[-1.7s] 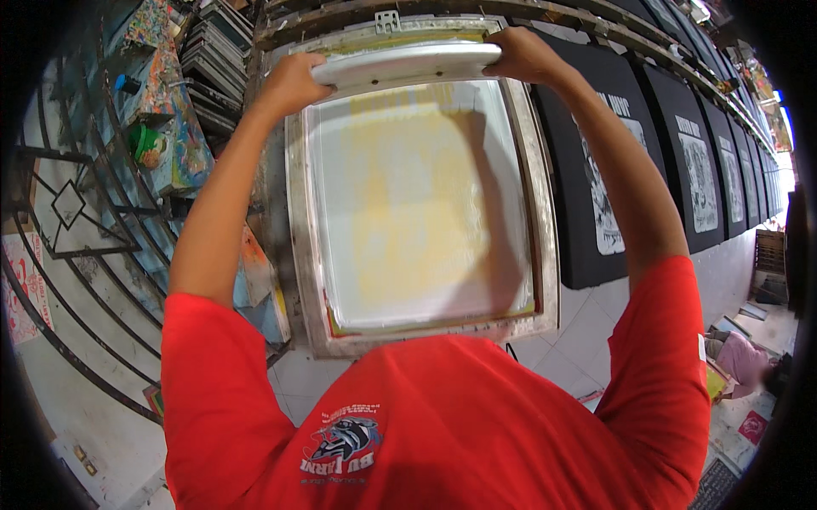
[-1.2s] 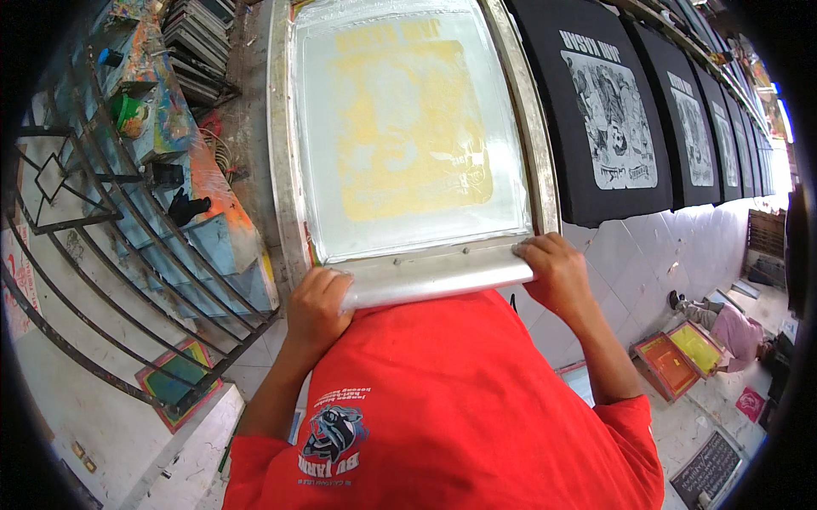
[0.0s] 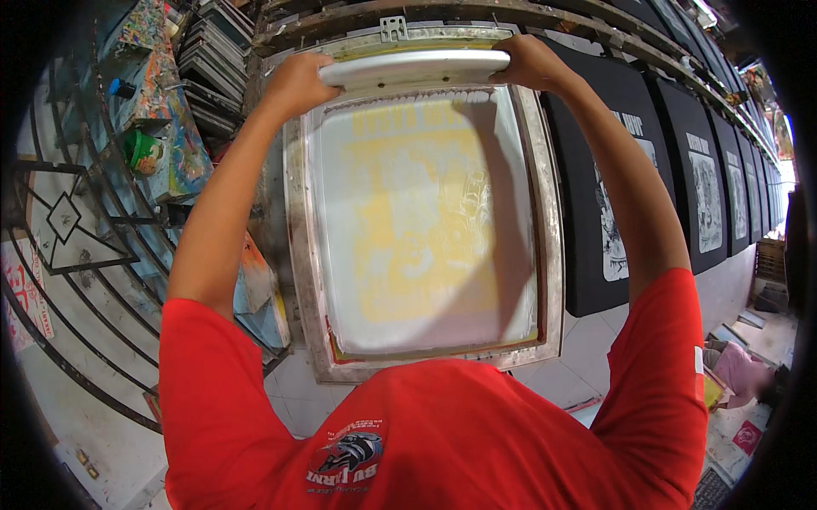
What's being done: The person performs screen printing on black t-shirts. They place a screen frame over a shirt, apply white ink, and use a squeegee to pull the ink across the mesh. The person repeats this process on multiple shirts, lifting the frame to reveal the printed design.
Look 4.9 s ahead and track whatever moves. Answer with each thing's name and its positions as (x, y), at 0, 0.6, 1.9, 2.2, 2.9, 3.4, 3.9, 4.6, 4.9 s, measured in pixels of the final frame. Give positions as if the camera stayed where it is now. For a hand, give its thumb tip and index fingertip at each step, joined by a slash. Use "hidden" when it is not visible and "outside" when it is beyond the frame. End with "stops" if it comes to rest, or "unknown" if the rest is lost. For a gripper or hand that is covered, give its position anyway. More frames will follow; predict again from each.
aluminium squeegee: (414, 69) (440, 355) (394, 388) (320, 439) (288, 424) (258, 387) (198, 295) (158, 162) (159, 107)
screen frame with large yellow design: (421, 207) (421, 207) (362, 235) (243, 303) (209, 308) (208, 244) (193, 145) (210, 50) (223, 14)
left hand: (337, 89)/(335, 72) (368, 368)/(372, 358) (245, 371)/(258, 362) (210, 437)/(212, 425) (192, 427)/(199, 417) (162, 361)/(174, 350) (117, 277)/(132, 271) (109, 147)/(122, 153) (126, 88)/(132, 100)
right hand: (495, 78)/(493, 59) (530, 345)/(525, 335) (522, 344)/(520, 333) (424, 414)/(429, 388) (349, 413)/(356, 388) (316, 369)/(340, 364) (267, 246)/(286, 245) (261, 114)/(262, 128) (257, 61)/(257, 78)

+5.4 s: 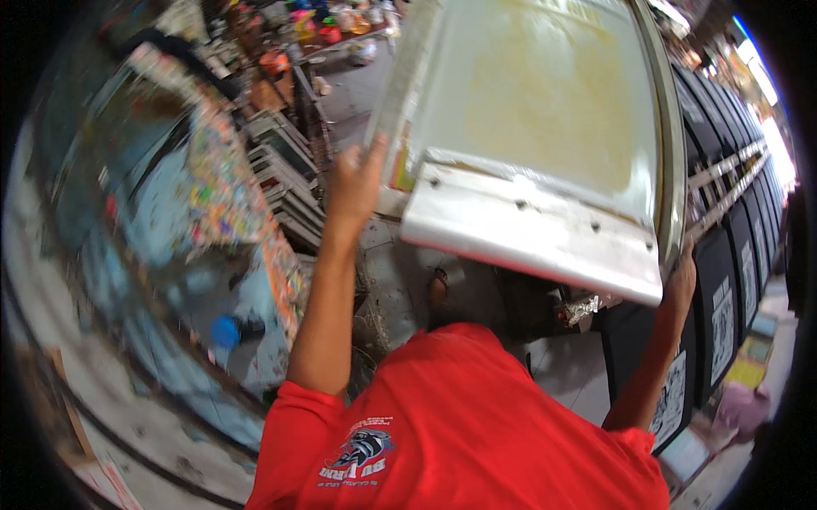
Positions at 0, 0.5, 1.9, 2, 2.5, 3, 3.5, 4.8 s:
aluminium squeegee: (534, 233) (470, 71) outside outside outside outside outside outside
screen frame with large yellow design: (543, 102) (494, 5) outside outside outside outside outside outside
left hand: (375, 138)/(381, 158) (316, 12)/(326, 24) outside outside outside outside outside outside
right hand: (692, 242)/(668, 243) (615, 80)/(596, 94) outside/(494, 4) outside/(504, 3) outside outside outside outside

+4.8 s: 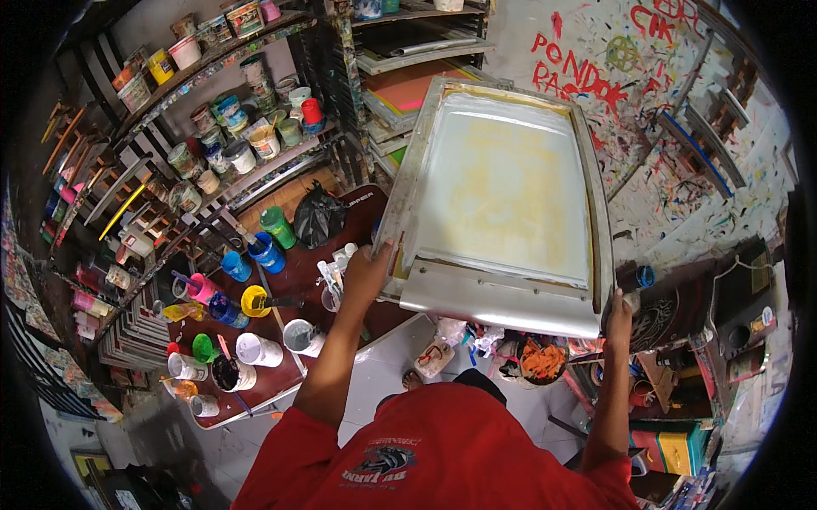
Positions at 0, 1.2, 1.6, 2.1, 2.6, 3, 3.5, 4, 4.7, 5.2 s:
aluminium squeegee: (500, 298) (512, 214) (513, 195) (511, 183) (514, 181) (519, 176) (530, 180) (517, 180) (497, 161) (486, 145)
screen frame with large yellow design: (504, 198) (485, 147) (477, 133) (476, 125) (478, 126) (483, 121) (490, 127) (477, 130) (468, 116) (463, 107)
left hand: (390, 241)/(381, 256) (394, 200)/(388, 224) (400, 193)/(397, 216) (403, 183)/(401, 203) (405, 182)/(405, 204) (411, 177)/(411, 198) (418, 184)/(419, 205) (410, 185)/(406, 205) (393, 167)/(400, 175) (385, 145)/(389, 149)
right hand: (618, 289)/(605, 303) (590, 179)/(581, 197) (577, 161)/(570, 176) (571, 154)/(564, 168) (574, 153)/(567, 168) (576, 145)/(568, 161) (584, 153)/(575, 165) (582, 150)/(574, 162) (561, 131)/(555, 146) (551, 111)/(544, 128)

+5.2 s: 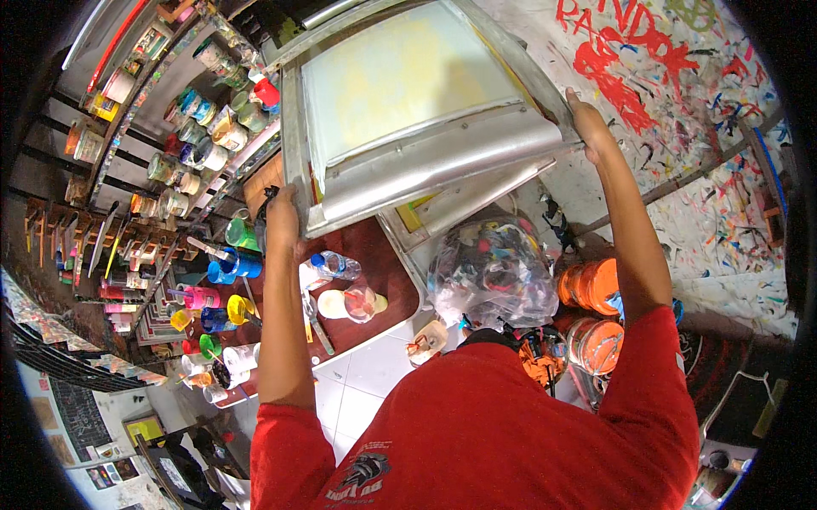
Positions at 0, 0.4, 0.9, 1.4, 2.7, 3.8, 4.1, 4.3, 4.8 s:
aluminium squeegee: (437, 159) (404, 105) (386, 63) (379, 55) (377, 42) stops
screen frame with large yellow design: (406, 92) (387, 67) (372, 45) (372, 43) (370, 35) stops
screen frame with yellow lettering: hidden hidden hidden hidden (347, 96) (398, 102) (411, 117) (421, 127) (426, 132)
left hand: (289, 183)/(304, 178) (270, 145)/(282, 145) (272, 112)/(276, 109) (275, 93)/(282, 90) (286, 122)/(290, 120) (314, 116)/(322, 121) (325, 142)/(336, 154) (334, 177)/(348, 191) (346, 193)/(359, 205)
right hand: (565, 85)/(556, 105) (523, 39)/(512, 56) (483, 1)/(477, 22) outside/(467, 13) (480, 276)/(475, 277) (471, 45)/(472, 42) (494, 66)/(493, 71) (518, 92)/(515, 96) (532, 111)/(525, 116)

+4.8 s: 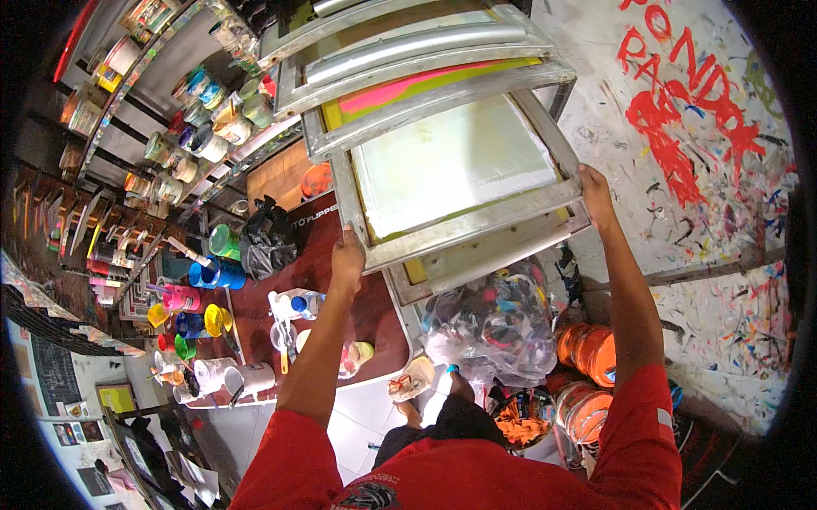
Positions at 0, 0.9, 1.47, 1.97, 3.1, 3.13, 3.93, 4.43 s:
screen frame with yellow lettering: (453, 168) (463, 205) (468, 271) (452, 405) (186, 476) (182, 478) (159, 480) (143, 463)
left hand: (346, 224)/(361, 237) (370, 292)/(379, 306) (362, 355)/(375, 361) (344, 440)/(355, 436) outside outside outside (179, 508)/(187, 505)
right hand: (581, 166)/(570, 168) (611, 242)/(602, 239) (623, 338)/(612, 336) (582, 476)/(574, 467) (310, 503)/(315, 492) (295, 500)/(300, 490) (154, 434)/(160, 427) (132, 420)/(139, 417)

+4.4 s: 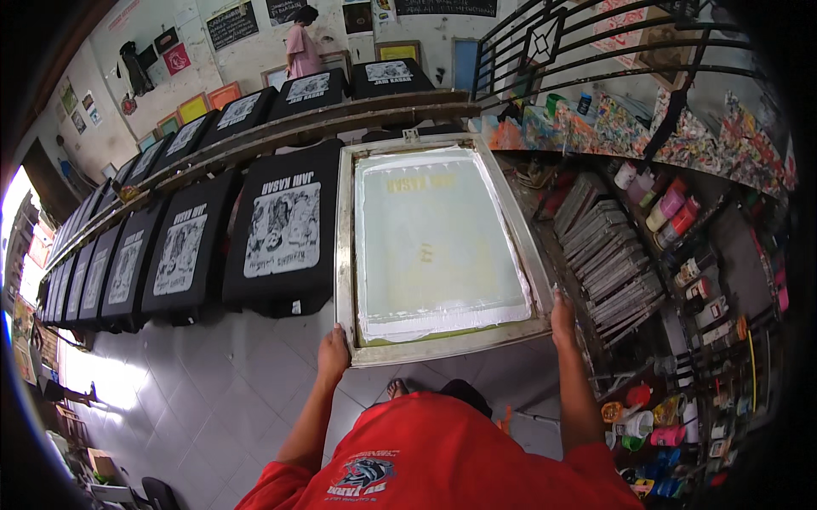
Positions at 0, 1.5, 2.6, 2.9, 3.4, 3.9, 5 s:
screen frame with yellow lettering: (437, 242) (434, 204) (447, 201) stops
left hand: (336, 326)/(345, 342) (359, 266)/(355, 273) (228, 237)/(234, 276) (188, 355)/(190, 396) unknown
right hand: (560, 292)/(553, 299) (545, 244)/(539, 256) (484, 427)/(470, 430) (475, 462)/(463, 457) outside outside outside

